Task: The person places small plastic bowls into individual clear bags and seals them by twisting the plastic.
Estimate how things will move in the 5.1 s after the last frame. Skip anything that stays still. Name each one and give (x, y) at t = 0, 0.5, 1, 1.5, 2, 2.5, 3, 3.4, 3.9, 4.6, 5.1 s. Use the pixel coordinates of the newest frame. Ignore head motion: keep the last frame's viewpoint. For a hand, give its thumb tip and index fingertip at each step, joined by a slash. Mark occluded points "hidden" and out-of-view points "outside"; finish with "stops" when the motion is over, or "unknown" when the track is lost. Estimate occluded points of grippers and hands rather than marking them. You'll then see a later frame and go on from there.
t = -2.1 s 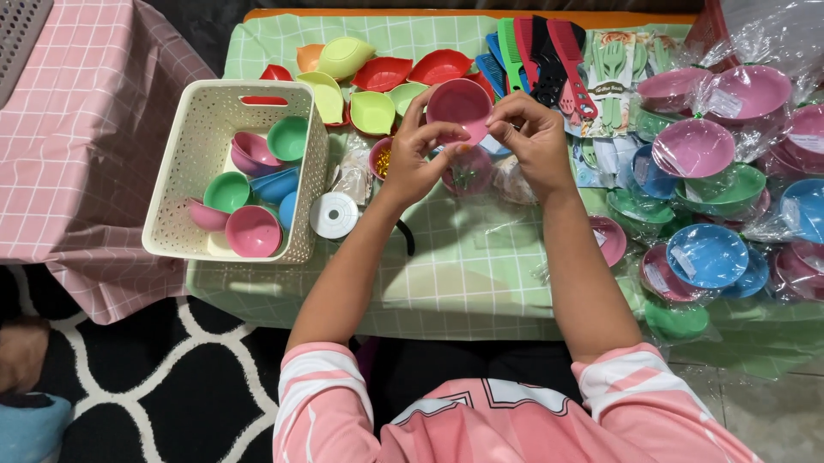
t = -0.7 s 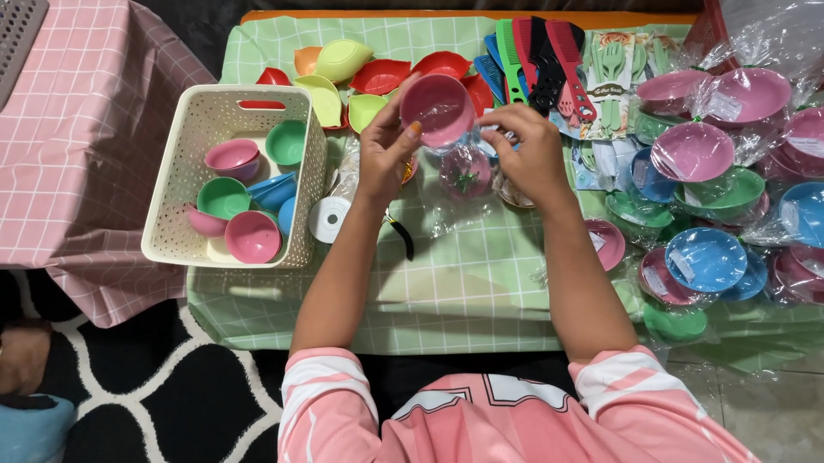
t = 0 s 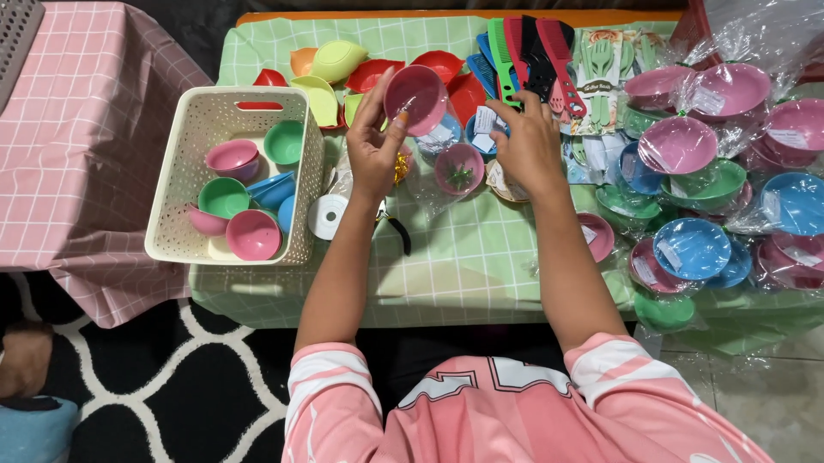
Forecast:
small pink bowl: (415, 99) (447, 117) (447, 115) (465, 136) (453, 133) (456, 132) (460, 144) (470, 167) (470, 182) (432, 201) (448, 150)
clear plastic bag: (425, 148) (448, 166) (452, 164) (456, 183) (451, 182) (446, 176) (455, 179) (457, 188) (477, 198) (434, 190) (455, 139)
white paper label: hidden hidden hidden (456, 133) (453, 136) (456, 133) (460, 150) (465, 167) (469, 189) (427, 199) (429, 185)
left hand: (404, 115)/(387, 73) (438, 127)/(427, 85) (439, 128)/(429, 86) (455, 144)/(451, 101) (435, 129)/(438, 106) (440, 126)/(439, 101) (433, 133)/(437, 126) (446, 144)/(440, 146) (440, 147)/(433, 150) (433, 131)/(426, 131) (475, 168)/(445, 108)
right hand: (495, 135)/(490, 105) (488, 128)/(479, 107) (508, 105)/(506, 104) (467, 123)/(468, 123) (468, 127)/(460, 98) (471, 115)/(470, 98) (471, 114)/(472, 111) (499, 108)/(482, 127) (487, 120)/(485, 130) (444, 153)/(443, 156) (464, 128)/(470, 124)

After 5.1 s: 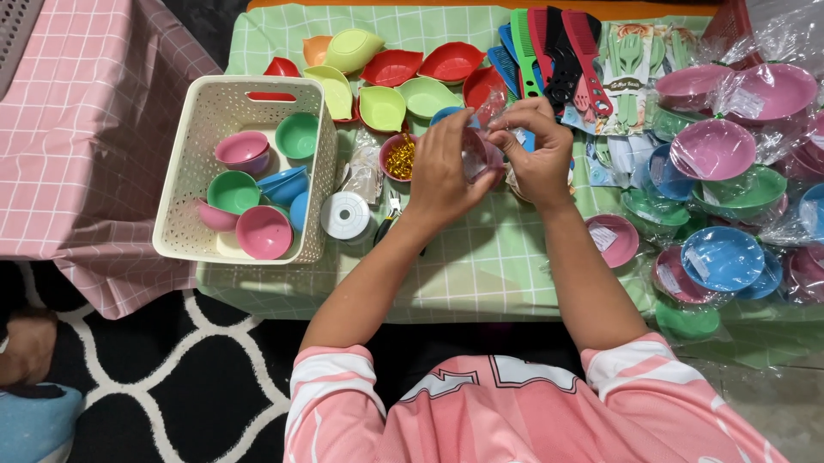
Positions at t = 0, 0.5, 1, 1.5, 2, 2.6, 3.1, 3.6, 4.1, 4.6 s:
small pink bowl: (471, 153) (473, 155) (458, 149) (480, 157) (482, 173) (484, 185) (482, 175) (480, 165) (486, 170) (485, 171)
clear plastic bag: (479, 141) (479, 148) (463, 142) (480, 149) (484, 158) (480, 169) (464, 147) (479, 149) (485, 152) (483, 159)
white paper label: (449, 189) (452, 175) (454, 161) (486, 166) hidden hidden hidden hidden hidden hidden
left hand: (497, 172)/(469, 108) (487, 167)/(488, 118) (490, 164)/(460, 113) (488, 148)/(454, 104) (486, 149)/(485, 133) (473, 138)/(472, 131) (467, 144)/(466, 118) (471, 135)/(457, 108) (488, 159)/(499, 149) (485, 155)/(489, 153)
right hand: (490, 131)/(496, 126) (519, 127)/(521, 102) (556, 132)/(538, 70) (495, 119)/(473, 109) (494, 134)/(491, 149) (477, 154)/(479, 159) (463, 172)/(470, 176) (483, 137)/(469, 136) (481, 143)/(465, 114) (489, 148)/(463, 104)

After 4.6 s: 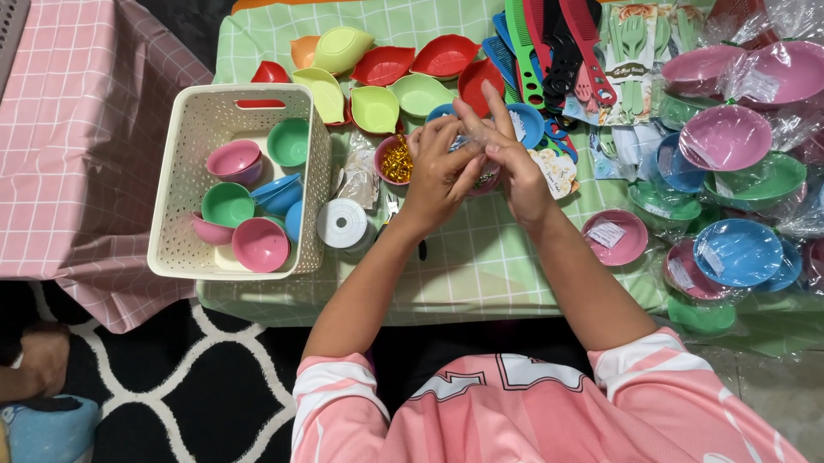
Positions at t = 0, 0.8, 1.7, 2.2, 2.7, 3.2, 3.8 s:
small pink bowl: (483, 174) (429, 149) (460, 171) (473, 176) (471, 171) (471, 171) (458, 182)
clear plastic bag: (480, 161) (423, 140) (458, 161) (473, 168) (471, 165) (471, 164) (466, 175)
white paper label: hidden (432, 163) (462, 184) (475, 185) (470, 180) (469, 182) (453, 191)
green twist tie: hidden (472, 176) (479, 140) (476, 151) (476, 144) (475, 148) (474, 157)
left hand: (482, 157)/(486, 154) (423, 117)/(435, 132) (460, 138)/(470, 136) (481, 148)/(484, 138) (476, 141)/(475, 129) (478, 146)/(465, 134) (476, 156)/(447, 130)
right hand: (485, 150)/(456, 105) (475, 175)/(478, 175) (499, 133)/(484, 140) (490, 138)/(497, 121) (482, 140)/(489, 125) (475, 145)/(477, 131) (466, 155)/(466, 148)

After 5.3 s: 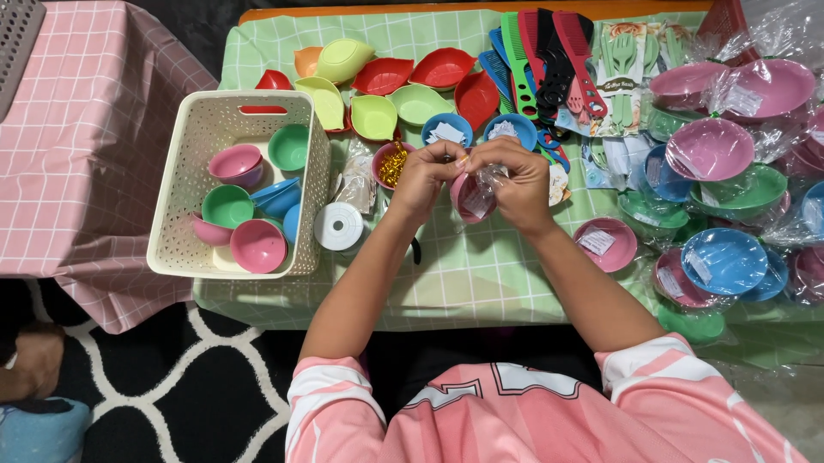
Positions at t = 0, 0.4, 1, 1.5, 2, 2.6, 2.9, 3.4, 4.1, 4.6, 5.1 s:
small pink bowl: (472, 195) (473, 196) (477, 195) (482, 192) (477, 187) (469, 181) (464, 193) (459, 215) (468, 193) (463, 189) (469, 193)
clear plastic bag: (478, 190) (476, 190) (474, 185) (478, 184) (473, 179) (465, 173) (464, 184) (464, 206) (473, 184) stops
white paper label: (475, 205) (479, 207) (483, 208) (487, 202) (486, 198) (474, 190) (463, 202) (458, 229) (458, 208) (458, 204) (466, 209)
green twist tie: (466, 165) (462, 159) (471, 162) (470, 156) (470, 156) (467, 151) (469, 165) (470, 181) (477, 158) (474, 153) (485, 155)
left hand: (469, 163)/(466, 161) (467, 157)/(469, 145) (485, 162)/(475, 148) (473, 149)/(469, 145) (471, 154)/(468, 145) (460, 149)/(455, 140) (468, 158)/(461, 137) (471, 183)/(462, 155) (473, 164)/(476, 158) (467, 155)/(467, 146) (484, 160)/(482, 156)
right hand: (466, 164)/(467, 171) (463, 159)/(460, 169) (479, 158)/(487, 130) (470, 161)/(480, 135) (463, 160)/(491, 120) (478, 153)/(482, 135) (471, 163)/(475, 147) (462, 180)/(468, 172) (473, 157)/(480, 153) (481, 142)/(477, 141) (493, 140)/(501, 130)

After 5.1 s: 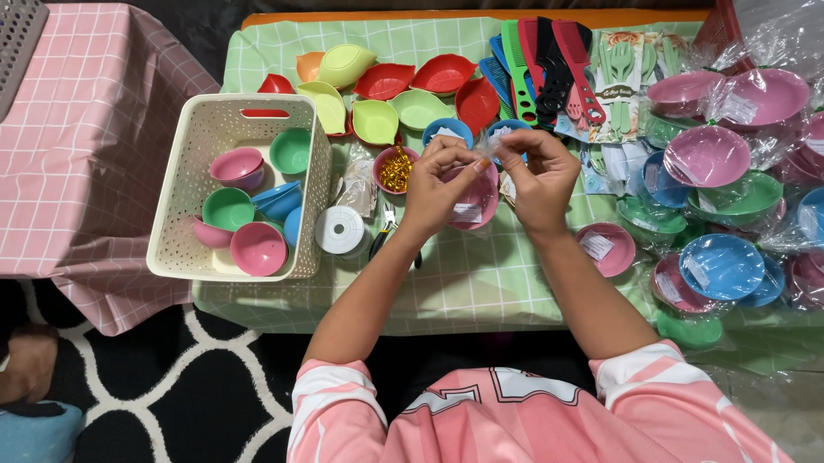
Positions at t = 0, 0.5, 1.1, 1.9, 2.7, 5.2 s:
small pink bowl: (470, 197) (467, 193) (470, 188) (603, 247) (618, 269) (620, 282)
clear plastic bag: (474, 188) (471, 184) (471, 180) (598, 251) (619, 270) (620, 285)
white paper label: (467, 212) (466, 203) (468, 201) (597, 262) (605, 273) (608, 280)
left hand: (485, 164)/(483, 161) (474, 167)/(470, 169) (474, 166)/(465, 176) (470, 156)/(472, 148) (480, 172)/(473, 170) (492, 194)/(490, 181)
right hand: (494, 144)/(503, 135) (486, 155)/(502, 116) (467, 170)/(498, 113) (597, 270)/(611, 252) (597, 290)/(604, 277) (770, 196)/(799, 193)

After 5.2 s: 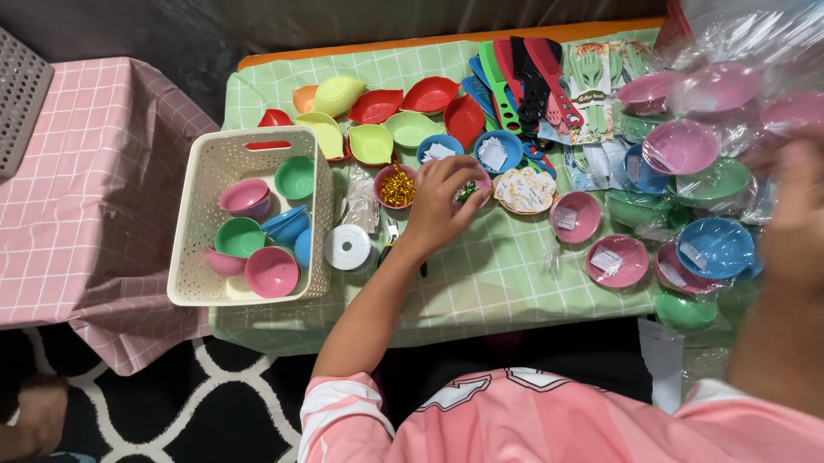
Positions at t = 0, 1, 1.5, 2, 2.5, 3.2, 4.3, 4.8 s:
clear plastic bag: (753, 84) (468, 210) (469, 218) (491, 231) (499, 231) (516, 244) (503, 241) (484, 221)
small green bowl: (295, 177) (295, 177) (295, 177) (295, 177) (295, 177) (290, 176) (415, 142) (464, 146)
left hand: (487, 193)/(484, 181) (436, 158)/(431, 158) (433, 163)/(427, 157) (465, 192)/(456, 189) (465, 190)/(460, 195) (271, 170)/(260, 165) (384, 144)/(385, 99) (443, 150)/(446, 113)
right hand: (734, 168)/(757, 161) (459, 180)/(458, 174) (473, 168)/(468, 151) (474, 188)/(479, 190) (495, 192)/(502, 196) (502, 196)/(497, 199) (497, 194)/(492, 198) (495, 169)/(487, 167)

